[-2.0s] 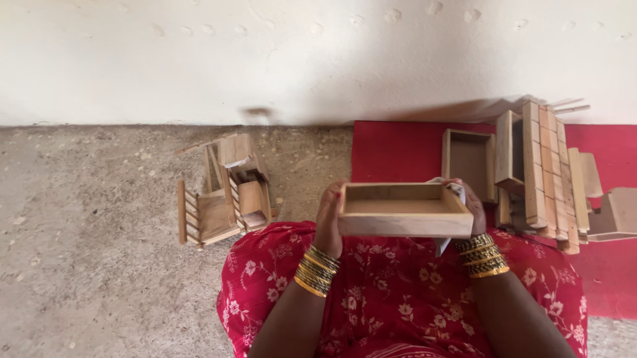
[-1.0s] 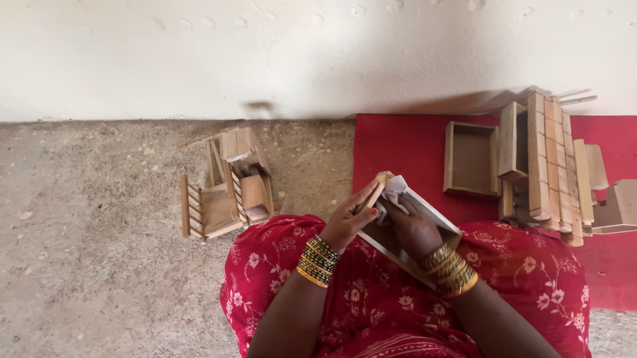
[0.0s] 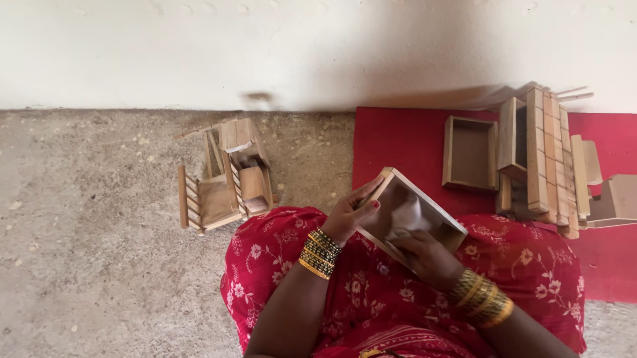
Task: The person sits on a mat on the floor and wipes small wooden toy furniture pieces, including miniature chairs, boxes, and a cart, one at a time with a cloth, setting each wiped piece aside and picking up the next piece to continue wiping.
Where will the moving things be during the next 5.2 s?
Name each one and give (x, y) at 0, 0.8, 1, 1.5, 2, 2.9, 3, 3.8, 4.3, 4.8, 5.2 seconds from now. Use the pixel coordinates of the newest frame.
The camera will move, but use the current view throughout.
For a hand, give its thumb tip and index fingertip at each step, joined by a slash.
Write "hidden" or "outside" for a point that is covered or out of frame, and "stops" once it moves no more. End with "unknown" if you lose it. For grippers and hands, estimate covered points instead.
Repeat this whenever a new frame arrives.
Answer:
shallow rectangular wooden tray: (411, 221) (456, 151) (472, 149) stops
pale grey wiping cloth: (404, 219) (464, 173) (475, 161) (466, 156) (396, 197) (399, 200) (398, 199) (410, 185) (387, 172) (375, 195) (389, 178)
wooden toy cart with railed sides and yoke pole: (212, 199) (212, 199) (212, 199) (212, 199) (212, 199) (195, 202) (187, 206) (346, 159) (361, 197) (361, 190) (361, 196)
left hand: (379, 204)/(381, 177) (360, 181)/(354, 175) (363, 183)/(357, 176) (368, 190)/(362, 183) (326, 149)/(316, 143) (209, 176)/(214, 186) (196, 175)/(204, 182) (328, 176)/(336, 180) (365, 182)/(371, 205) (361, 182)/(361, 189) (368, 186)/(366, 191)
right hand: (399, 253)/(393, 242) (437, 175)/(449, 176) (445, 159)/(464, 153) (445, 165)/(444, 147) (380, 199)/(386, 180) (387, 230)/(382, 193) (386, 229)/(382, 193) (404, 184)/(408, 180) (388, 194)/(377, 170) (389, 203)/(381, 205) (389, 219)/(382, 192)

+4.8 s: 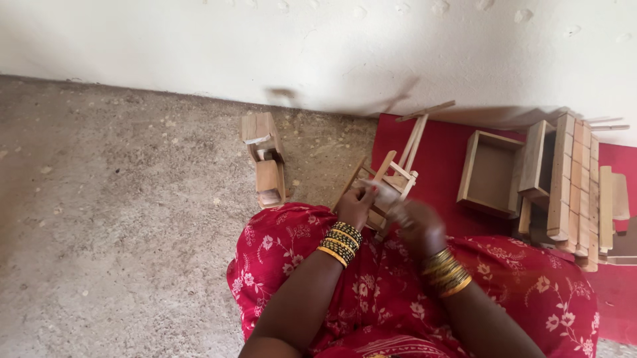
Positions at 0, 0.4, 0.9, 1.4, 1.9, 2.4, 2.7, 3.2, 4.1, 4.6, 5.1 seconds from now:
pale grey wiping cloth: (389, 202) (406, 187) (477, 202) (401, 195) (393, 200) (389, 219) (430, 164) (366, 182) (493, 165) (471, 178) (494, 189)
wooden toy cart with railed sides and yoke pole: (376, 195) (375, 201) (383, 191) (388, 204) (389, 207) (387, 204) (393, 205) (388, 205) (392, 204) (389, 196) (391, 180)
left hand: (376, 188)/(375, 194) (383, 192)/(381, 197) (396, 211)/(391, 204) (383, 236)/(384, 230) (385, 241)/(384, 243) (382, 243)/(383, 243) (384, 245)/(382, 245) (381, 244)/(380, 243) (380, 243)/(379, 237) (398, 218)/(389, 223) (368, 177)/(378, 184)
right hand: (403, 212)/(394, 213) (400, 228)/(396, 200) (495, 195)/(495, 185) (412, 194)/(405, 184) (404, 193)/(413, 191) (391, 214)/(397, 218) (431, 167)/(437, 156) (363, 181)/(359, 180) (496, 176)/(497, 169) (501, 186)/(494, 181) (529, 185)/(512, 180)

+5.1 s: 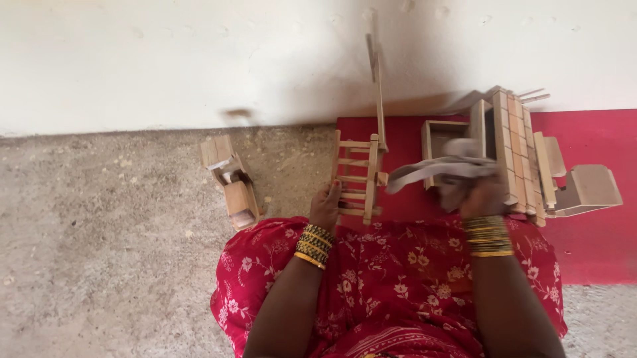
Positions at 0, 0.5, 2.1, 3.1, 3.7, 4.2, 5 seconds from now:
pale grey wiping cloth: (450, 170) (419, 180) (468, 257) outside outside (522, 212) (386, 220)
wooden toy cart with railed sides and yoke pole: (357, 179) (376, 187) (532, 176) (617, 149) (601, 162) (575, 151) (575, 151)
left hand: (335, 180)/(346, 185) (343, 189)/(353, 192) (364, 206)/(372, 204) (359, 206)/(364, 204) (361, 207)/(365, 204) (363, 200)/(366, 198) (252, 186)/(222, 194)
right hand: (478, 160)/(464, 158) (427, 191)/(421, 177) (520, 228)/(516, 220) (576, 179)/(599, 184) (568, 198)/(591, 180) (527, 186)/(532, 179) (395, 232)/(397, 211)

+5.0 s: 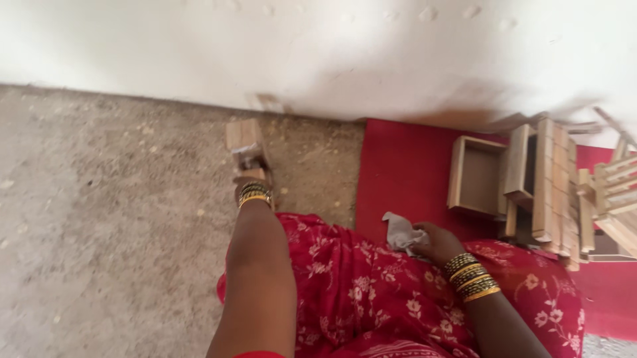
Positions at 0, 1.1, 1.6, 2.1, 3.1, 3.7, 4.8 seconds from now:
pale grey wiping cloth: (402, 233) (397, 228) (392, 226) (413, 236) (412, 214) (394, 219) (463, 200)
wooden toy tractor with cab: (250, 162) (401, 207) (402, 204) (423, 215) (424, 212) (423, 208) (397, 208)
left hand: (271, 175)/(240, 179) (391, 219)/(384, 217) (371, 184)/(370, 193) (387, 196)/(391, 207) (400, 216)/(404, 221) (391, 210)/(396, 222) (399, 209)/(396, 222)
right hand: (410, 247)/(415, 226) (402, 231)/(399, 214) (379, 231)/(377, 215) (393, 246)/(406, 212) (423, 227)/(420, 227) (392, 257)/(393, 240) (491, 199)/(483, 189)

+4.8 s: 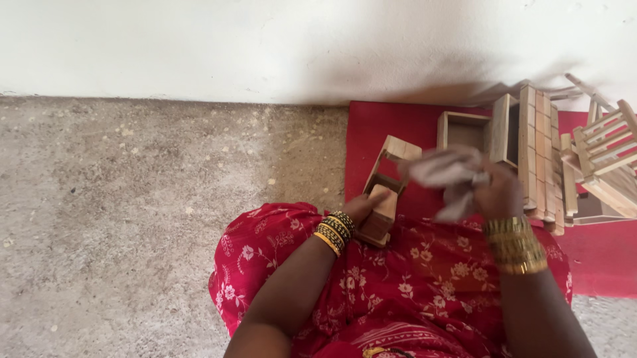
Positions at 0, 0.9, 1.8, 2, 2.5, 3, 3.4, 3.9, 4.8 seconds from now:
pale grey wiping cloth: (448, 175) (397, 153) (395, 188) (382, 198) (380, 200) (382, 199) (382, 199) (381, 200) (370, 200)
wooden toy tractor with cab: (385, 189) (386, 192) (356, 143) (289, 125) (195, 169) (188, 182) (186, 176) (177, 164) (181, 166)
left hand: (387, 190)/(385, 203) (390, 200)/(386, 204) (355, 164)/(360, 157) (297, 134)/(300, 133) (202, 169)/(201, 168) (206, 189)/(179, 191) (203, 198)/(166, 185) (192, 185)/(161, 168) (404, 172)/(403, 139)
right hand: (475, 171)/(466, 162) (396, 152)/(396, 153) (398, 206)/(394, 188) (392, 212)/(385, 198) (392, 214)/(387, 203) (396, 214)/(391, 204) (396, 215)/(390, 203) (392, 214)/(388, 205) (376, 221)/(365, 208)

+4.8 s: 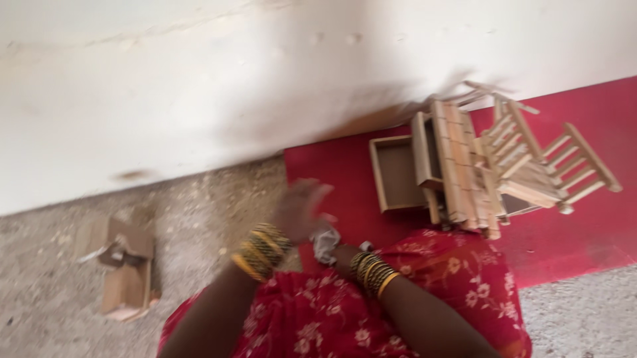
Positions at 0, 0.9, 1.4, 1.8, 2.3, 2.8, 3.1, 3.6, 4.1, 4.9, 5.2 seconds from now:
pale grey wiping cloth: (324, 244) (320, 242) (329, 251) (359, 199) (359, 182) (321, 237) (353, 196) (350, 278) (351, 230) (339, 280) (317, 313)
wooden toy cart with railed sides and yoke pole: (538, 167) (526, 160) (361, 179) (290, 224) (315, 238) (325, 263) (326, 269) (331, 261) (334, 274) (338, 261) (339, 264)
left hand: (335, 218)/(328, 185) (490, 143)/(481, 141) (316, 199)/(326, 195) (255, 232)/(266, 230) (288, 230)/(291, 232) (309, 247)/(301, 227) (308, 256)/(309, 233) (321, 261)/(318, 242) (319, 257)/(318, 239) (329, 268)/(319, 245) (331, 277)/(317, 232)
right hand: (334, 264)/(322, 252) (327, 264)/(311, 267) (325, 247)/(307, 255) (370, 205)/(370, 195) (380, 197)/(371, 186) (329, 266)/(330, 260) (343, 233)/(341, 227) (344, 271)/(331, 267) (348, 212)/(338, 200) (343, 297)/(341, 275) (328, 314)/(327, 284)

